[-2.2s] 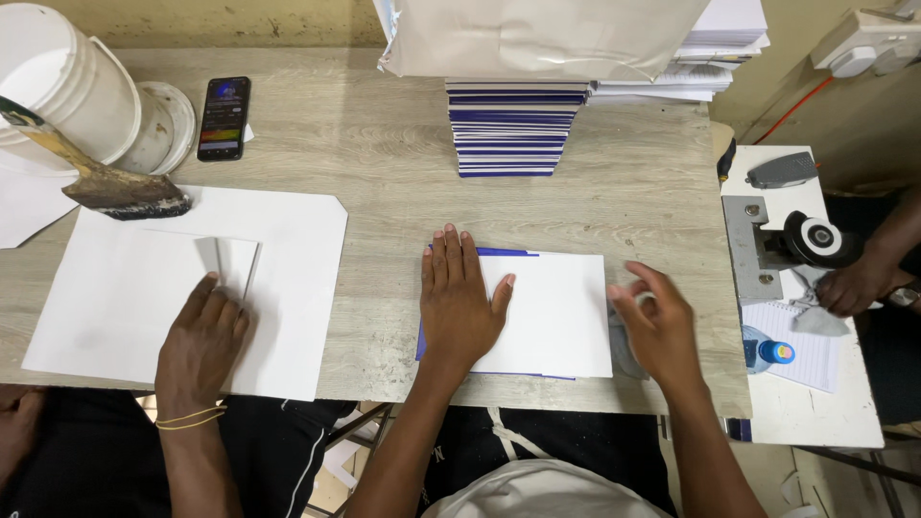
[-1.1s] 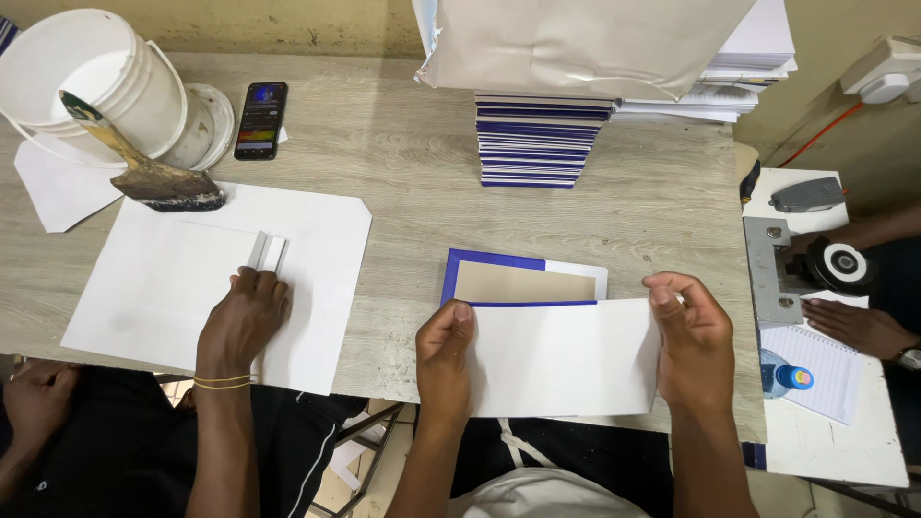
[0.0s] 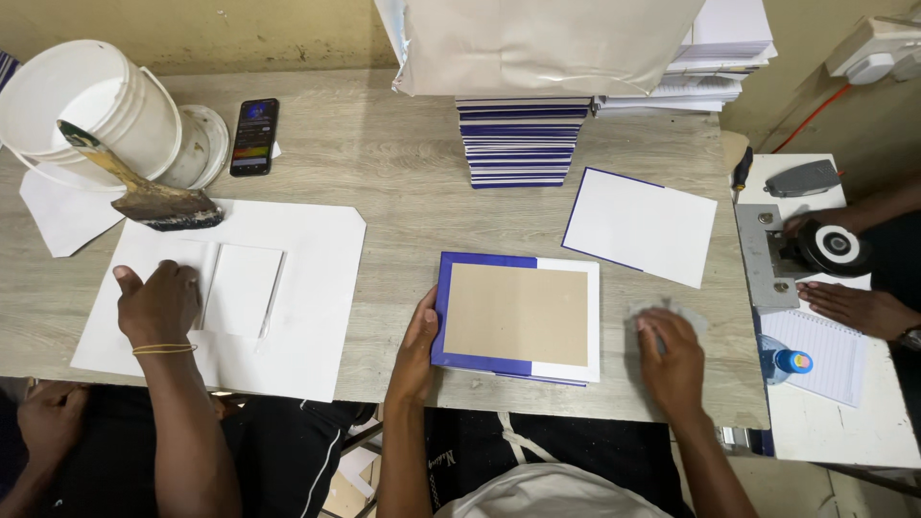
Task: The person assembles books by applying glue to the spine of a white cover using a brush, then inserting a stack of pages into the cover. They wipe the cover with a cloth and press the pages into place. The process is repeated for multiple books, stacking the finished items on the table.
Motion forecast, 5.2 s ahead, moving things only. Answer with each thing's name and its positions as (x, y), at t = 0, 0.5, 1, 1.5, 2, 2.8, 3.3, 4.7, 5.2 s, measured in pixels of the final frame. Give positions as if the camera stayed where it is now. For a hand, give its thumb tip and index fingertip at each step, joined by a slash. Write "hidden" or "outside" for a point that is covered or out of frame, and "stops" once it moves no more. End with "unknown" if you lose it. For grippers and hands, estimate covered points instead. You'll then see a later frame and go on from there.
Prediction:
blue and white book cover: (518, 315) (537, 330) (540, 332) (538, 331) (537, 331) (539, 331) (539, 331) (548, 360) (563, 374)
stack of blue and white covers: (517, 321) (533, 332) (538, 329) (537, 331) (537, 330) (550, 315) stops
white paper sheet: (194, 295) (194, 295) (194, 295) (399, 235) (404, 246) (494, 347) (549, 431) (560, 366) (577, 379)
grey cloth: (666, 322) (705, 307) stops
left hand: (429, 310)/(437, 284) (434, 340)/(444, 308) (455, 327)/(444, 290) (384, 216)/(378, 209) (375, 216)/(386, 209) (470, 341)/(475, 337) (489, 393)/(478, 395) (457, 333)/(451, 316) (462, 348)/(457, 328)
right hand: (641, 327)/(637, 320) (656, 309)/(613, 287) (661, 327)/(603, 285) (652, 337)/(629, 308) (629, 334)/(618, 314) (591, 333)/(595, 317) (620, 416)/(622, 416) (642, 303)/(643, 304) (667, 310)/(664, 316)

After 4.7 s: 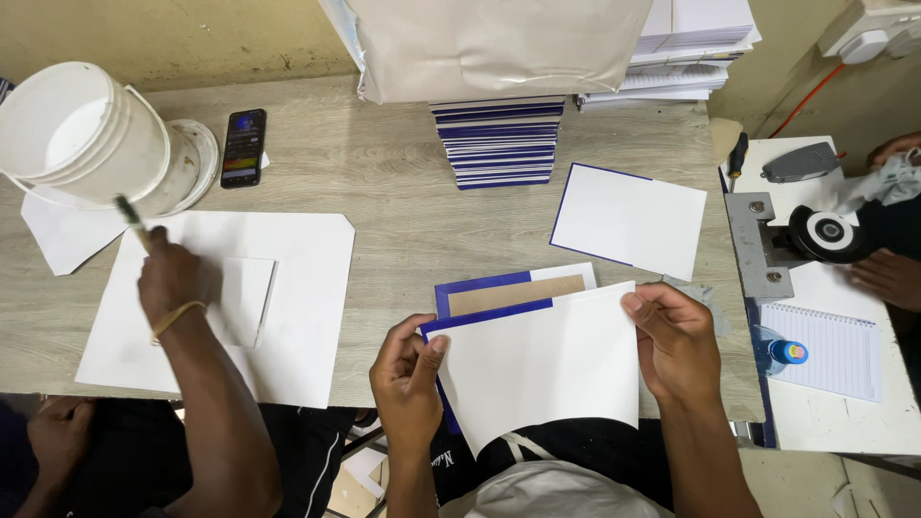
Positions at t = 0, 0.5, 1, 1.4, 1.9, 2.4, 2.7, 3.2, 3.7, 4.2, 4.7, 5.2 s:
blue and white book cover: (532, 361) (546, 375) (556, 388) (553, 392) (545, 394) (555, 392) (547, 394) (515, 335) (525, 300) (532, 305) (530, 310) (529, 330)
white paper sheet: (537, 368) (551, 381) (557, 396) (553, 399) (551, 402) (559, 402) (552, 404) (518, 340) (528, 302) (537, 305) (535, 310) (533, 331)
grey cloth: (691, 294) (691, 294) (691, 294) (691, 294) (691, 294) (691, 294) (691, 294) (691, 294) (691, 294) (691, 294) (691, 294) (666, 341)
left hand: (440, 337)/(435, 320) (445, 352)/(441, 332) (448, 363)/(452, 348) (435, 365)/(445, 354) (424, 359)/(428, 344) (442, 368)/(451, 350) (435, 366)/(448, 354) (413, 334)/(418, 328) (452, 355)/(429, 317) (456, 372)/(441, 326) (453, 373)/(438, 331) (522, 345)/(510, 308)
right hand: (628, 299)/(630, 300) (652, 305)/(650, 312) (663, 308)/(663, 317) (663, 313)/(665, 325) (661, 324)/(659, 339) (695, 308)/(661, 328) (657, 311)/(635, 313) (625, 352)/(643, 390) (625, 342)/(612, 311) (640, 343)/(615, 309) (628, 349)/(609, 315) (661, 339)/(669, 320)

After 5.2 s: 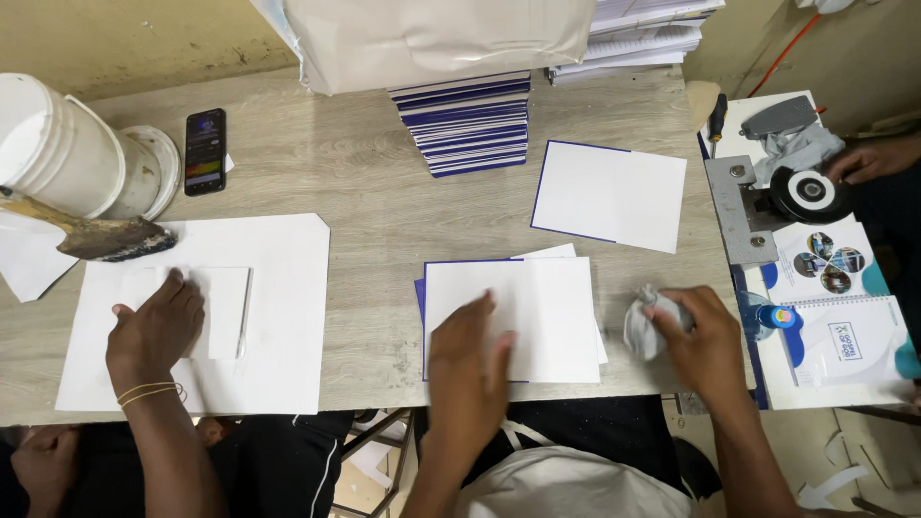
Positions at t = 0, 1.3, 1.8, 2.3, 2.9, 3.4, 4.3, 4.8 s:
grey cloth: (651, 321) (484, 273) (405, 270) (410, 275) (574, 309) (629, 346) (655, 359) (655, 359)
left hand: (505, 335)/(491, 297) (595, 373)/(568, 321) (591, 375)/(567, 321) (588, 373)/(564, 322) (596, 379)/(547, 319) (403, 321)/(453, 292) (415, 331)/(386, 297) (454, 298)/(410, 277)
right hand: (648, 315)/(657, 295) (494, 259)/(496, 252) (440, 275)/(419, 271) (431, 281)/(413, 270) (580, 331)/(581, 320) (627, 354)/(651, 320) (638, 312)/(661, 266) (581, 302)/(588, 278)

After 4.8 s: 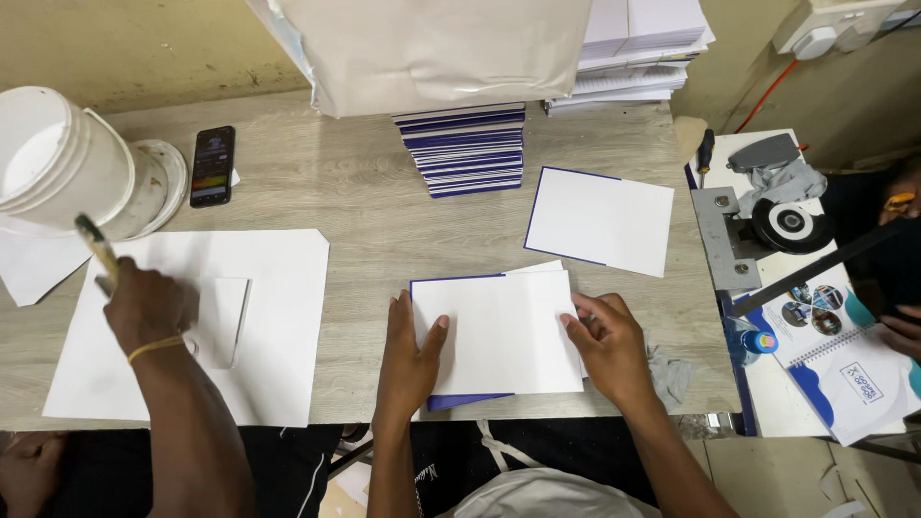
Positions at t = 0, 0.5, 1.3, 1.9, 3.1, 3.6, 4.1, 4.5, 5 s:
blue and white book cover: (599, 220) (599, 220) (605, 219) (619, 216) (621, 192) (610, 208) stops
blue and white book cover: (497, 334) (502, 332) (607, 217) (621, 212) (621, 191) (609, 206) stops
blue and white book cover: (497, 337) (497, 337) (497, 337) (497, 337) (497, 337) (494, 336) (482, 331) stops
white paper sheet: hidden hidden hidden hidden (135, 322) (135, 322) (135, 322) (135, 322) (358, 284)
left hand: (443, 312)/(401, 293) (435, 298)/(412, 275) (540, 207)/(520, 204) (565, 205)/(569, 193) (401, 259)/(398, 239) (385, 353)/(399, 316) (406, 337)/(406, 297) (396, 331)/(401, 299) (344, 266)/(330, 264)
right hand: (567, 320)/(574, 297) (569, 315)/(583, 284) (668, 246)/(685, 240) (658, 243)/(731, 218) (654, 226)/(658, 220) (619, 284)/(624, 267) (598, 315)/(561, 274) (621, 302)/(563, 276) (616, 299)/(580, 287)

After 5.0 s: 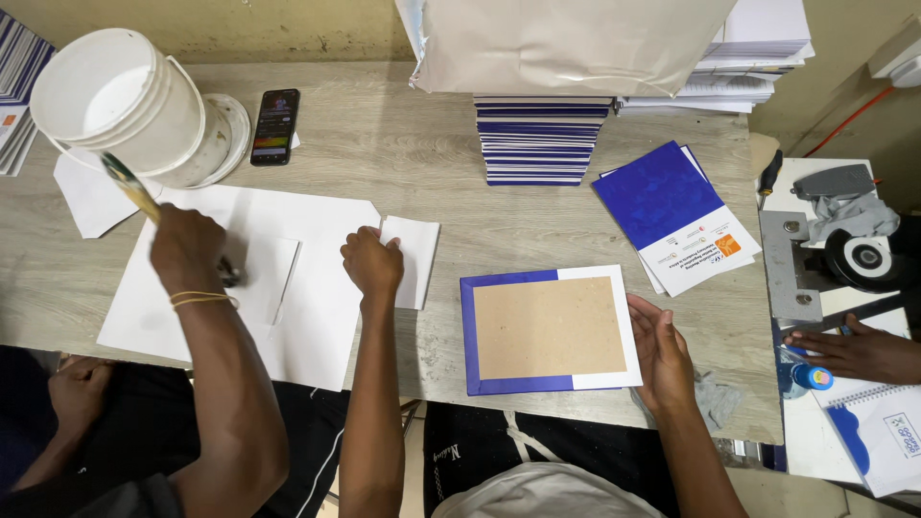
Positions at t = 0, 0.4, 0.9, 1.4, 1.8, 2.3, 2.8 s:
blue and white book cover: (550, 329) (562, 331) (562, 331) (562, 331) (562, 331) (559, 330) (573, 334)
white paper sheet: (407, 262) (417, 270) (542, 391) (559, 414) (576, 372) (562, 335) (569, 348)
left hand: (392, 243)/(378, 239) (394, 240)/(394, 242) (504, 332)/(513, 322) (548, 386)/(552, 393) (469, 349)/(456, 356) (489, 308)/(479, 288) (470, 316)/(444, 280)
right hand: (670, 313)/(632, 296) (673, 315)/(648, 301) (559, 353)/(558, 330) (569, 417)/(567, 415) (666, 312)/(661, 311) (616, 299)/(624, 283) (635, 299)/(633, 292)

